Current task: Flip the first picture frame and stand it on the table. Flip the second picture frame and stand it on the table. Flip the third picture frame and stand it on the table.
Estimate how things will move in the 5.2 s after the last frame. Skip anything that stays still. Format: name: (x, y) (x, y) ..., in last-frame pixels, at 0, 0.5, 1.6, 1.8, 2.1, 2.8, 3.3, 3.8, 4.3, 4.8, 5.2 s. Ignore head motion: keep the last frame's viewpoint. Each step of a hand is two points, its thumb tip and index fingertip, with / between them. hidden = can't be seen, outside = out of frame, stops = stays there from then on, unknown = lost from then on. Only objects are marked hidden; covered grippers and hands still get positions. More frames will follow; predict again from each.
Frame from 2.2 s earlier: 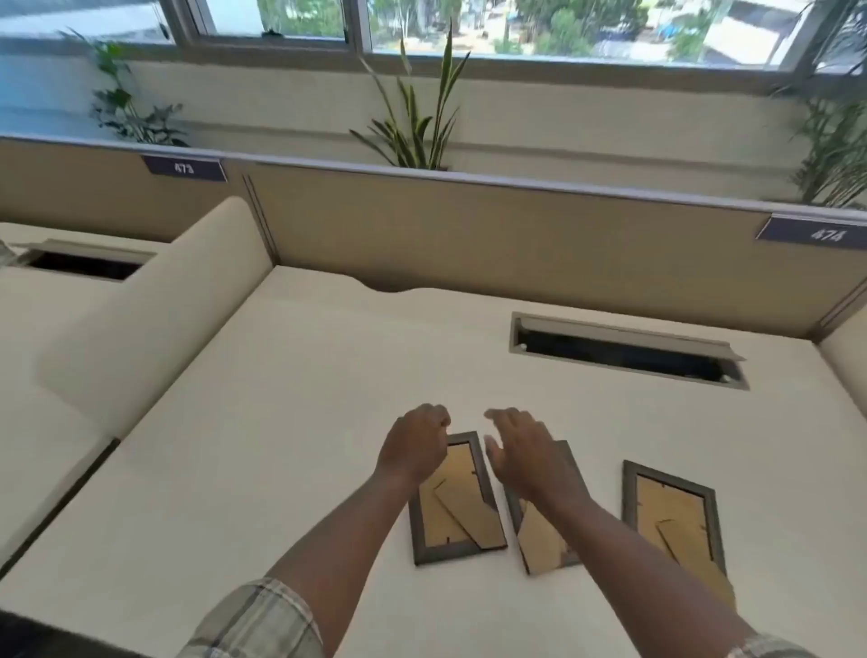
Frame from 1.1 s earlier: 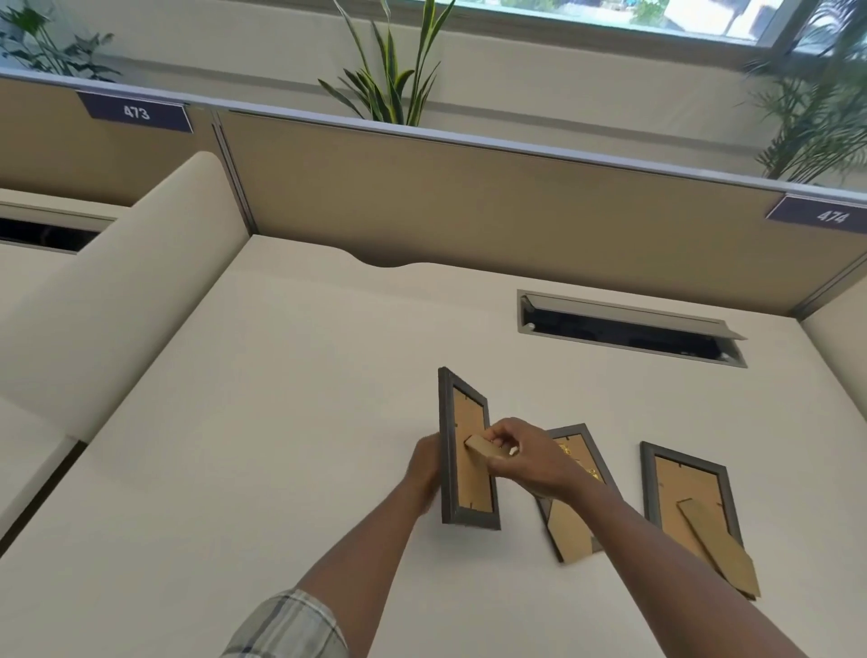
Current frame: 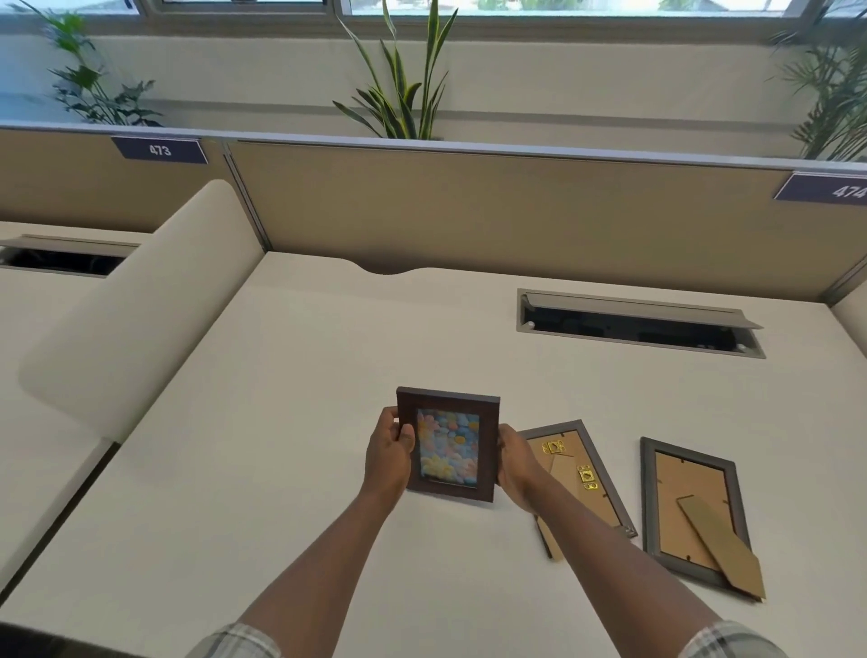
black picture frame with flower vase print: (574, 483) (572, 486) (598, 486) (616, 463) (606, 467) (601, 458) (593, 463) stops
black picture frame with birthday balloon print: (696, 514) (696, 514) (696, 514) (696, 514) (696, 514) (696, 514) (696, 514) (695, 516) (728, 490) (728, 485) (736, 490)
left hand: (406, 425)/(416, 419) (537, 452)/(539, 451) (604, 474)/(587, 473) (610, 472)/(597, 455) (608, 459)/(601, 439) (552, 438)/(589, 446) (538, 482)/(528, 496) (650, 537)/(654, 542) (695, 500)/(733, 537) (710, 498)/(716, 486) (705, 489)/(706, 475)
right hand: (495, 429)/(466, 433) (561, 454)/(550, 454) (641, 451)/(628, 457) (642, 443)/(626, 460) (619, 448)/(602, 451) (635, 456)/(635, 445) (644, 483)/(651, 470) (697, 526)/(709, 505) (785, 502)/(771, 495) (789, 506)/(773, 496) (831, 478)/(790, 470)

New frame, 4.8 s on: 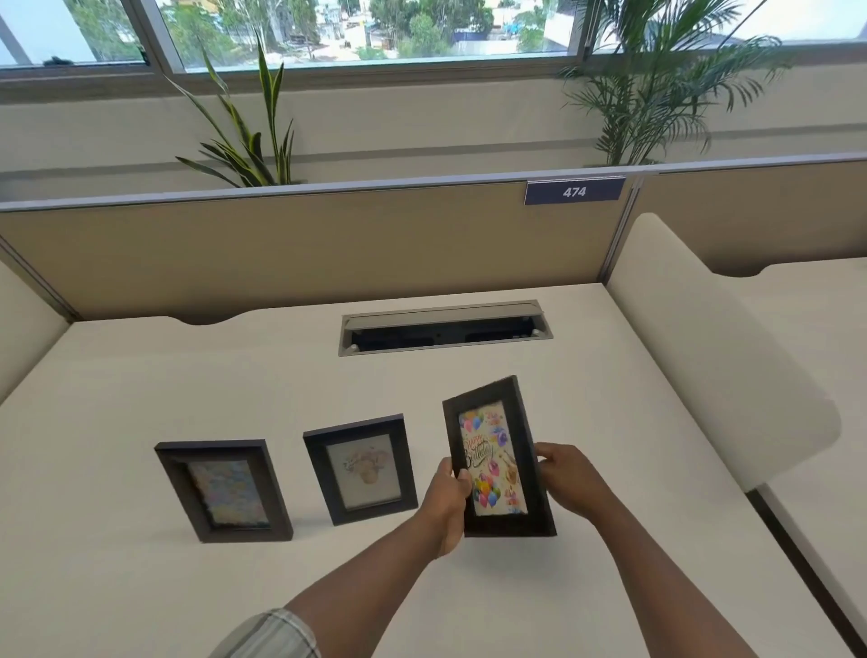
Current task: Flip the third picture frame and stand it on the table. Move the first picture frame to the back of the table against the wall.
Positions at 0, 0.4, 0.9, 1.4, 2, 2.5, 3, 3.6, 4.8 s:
brown picture frame with colorful pebble print: (225, 491) (225, 491) (225, 491) (225, 491) (228, 489) (188, 442) (125, 357) (112, 351) (115, 354)
left hand: (469, 475)/(477, 462) (464, 467)/(466, 455) (452, 491)/(447, 466) (292, 533)/(296, 524) (191, 516)/(199, 488) (156, 464)/(176, 432) (109, 389)/(111, 357) (98, 379)/(104, 353) (330, 502)/(326, 469)
right hand: (523, 465)/(511, 459) (550, 432)/(516, 433) (574, 466)/(551, 478) (346, 538)/(339, 545) (263, 518)/(288, 493) (223, 458)/(238, 441) (167, 375)/(166, 349) (148, 371)/(151, 342) (371, 551)/(380, 525)

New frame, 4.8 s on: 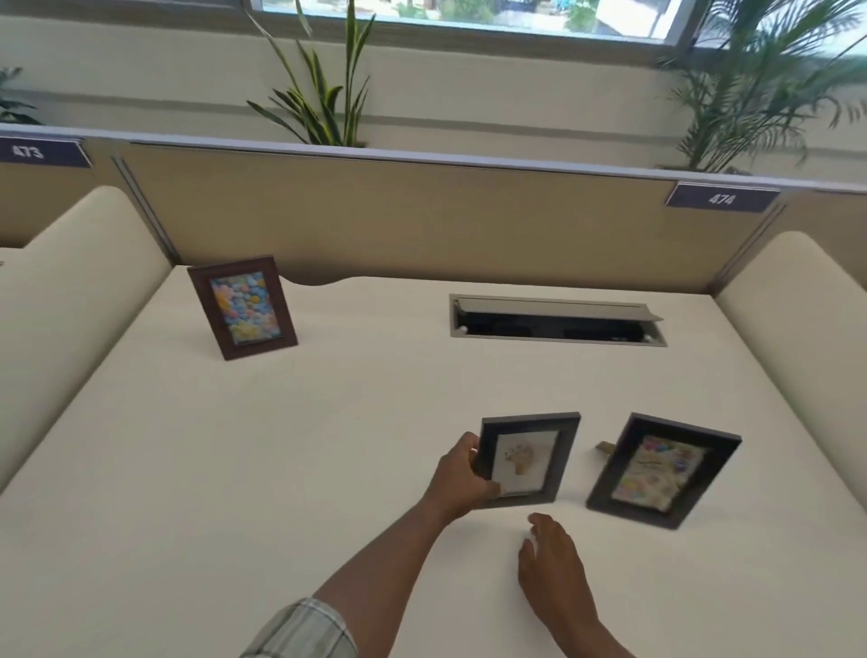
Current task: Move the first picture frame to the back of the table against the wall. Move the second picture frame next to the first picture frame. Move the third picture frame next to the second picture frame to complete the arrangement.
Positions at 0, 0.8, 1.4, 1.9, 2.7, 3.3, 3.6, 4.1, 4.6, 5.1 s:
black picture frame with flower vase print: (524, 461) (470, 414) (352, 314) (334, 291) stops
black picture frame with birthday balloon print: (661, 471) (661, 471) (661, 471) (661, 471) (661, 471) (661, 471) (659, 474) (587, 426) (459, 311) (412, 284)
left hand: (504, 491)/(489, 456) (439, 428)/(447, 395) (327, 341)/(311, 317) (320, 325)/(293, 298) (350, 363)/(358, 348) (595, 483)/(582, 441) (629, 478)/(630, 449) (561, 431)/(562, 406) (431, 348)/(423, 315) (400, 320)/(382, 291)
right hand: (530, 542)/(532, 516) (492, 420)/(499, 408) (374, 322)/(383, 308) (356, 306)/(358, 279) (395, 354)/(397, 329) (617, 521)/(611, 500) (690, 514)/(715, 501) (618, 432)/(628, 432) (483, 309)/(492, 309) (439, 296)/(437, 276)

